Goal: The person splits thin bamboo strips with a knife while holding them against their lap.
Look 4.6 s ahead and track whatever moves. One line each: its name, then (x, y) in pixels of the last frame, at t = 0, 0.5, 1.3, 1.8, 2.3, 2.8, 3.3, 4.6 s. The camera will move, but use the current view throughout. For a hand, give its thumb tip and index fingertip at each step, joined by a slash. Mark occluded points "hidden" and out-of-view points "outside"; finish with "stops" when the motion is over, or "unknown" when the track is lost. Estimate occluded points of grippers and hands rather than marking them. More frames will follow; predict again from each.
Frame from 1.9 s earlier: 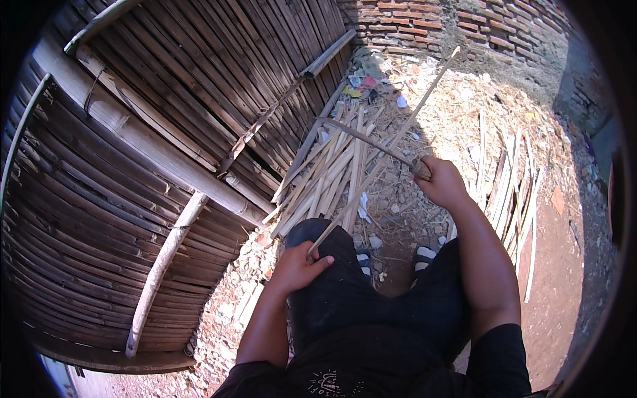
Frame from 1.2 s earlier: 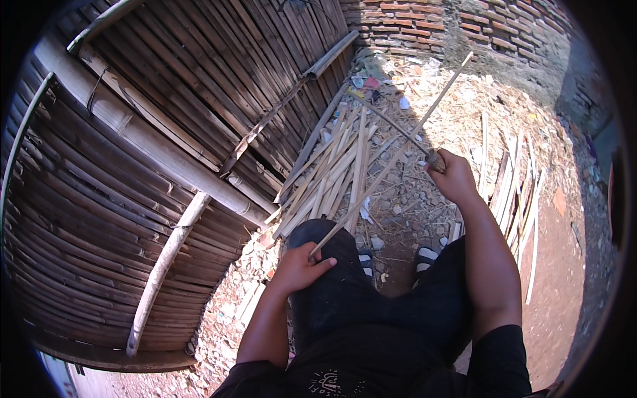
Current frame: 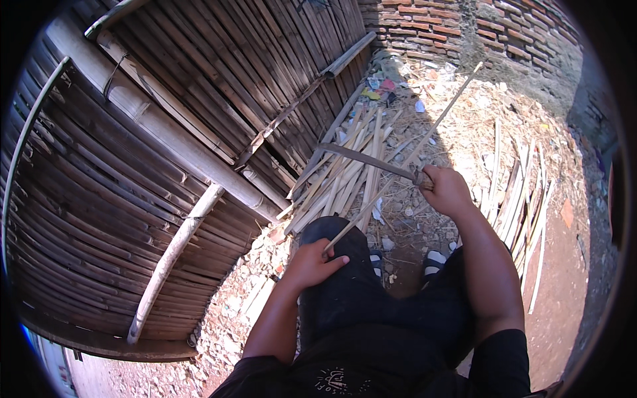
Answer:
long knife with wooden handle: (376, 162) (362, 187) (352, 205) (412, 134) (392, 145) (350, 211) (417, 136) (398, 144)
right hand: (423, 189)/(428, 178) (414, 203)/(419, 191) (409, 208)/(411, 195) (438, 175)/(446, 169) (433, 180)/(437, 169) (407, 214)/(406, 200) (440, 172)/(450, 168) (435, 179)/(441, 170)

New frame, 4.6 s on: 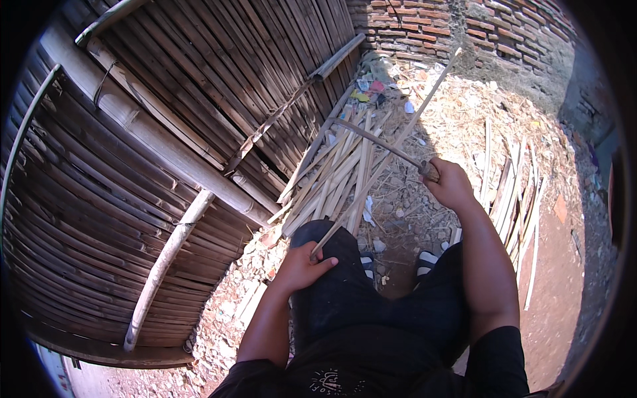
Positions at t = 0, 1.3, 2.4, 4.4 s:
long knife with wooden handle: (386, 146) (340, 215) (363, 172) (398, 143)
right hand: (424, 180)/(431, 171) (398, 213)/(400, 201) (415, 191)/(420, 181) (425, 178)/(432, 170)

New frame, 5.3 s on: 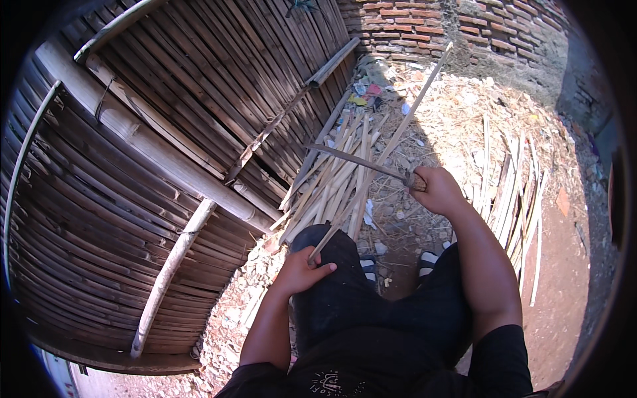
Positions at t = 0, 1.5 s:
long knife with wooden handle: (366, 163) (414, 129)
right hand: (410, 190)/(420, 181) (433, 167)/(442, 164)

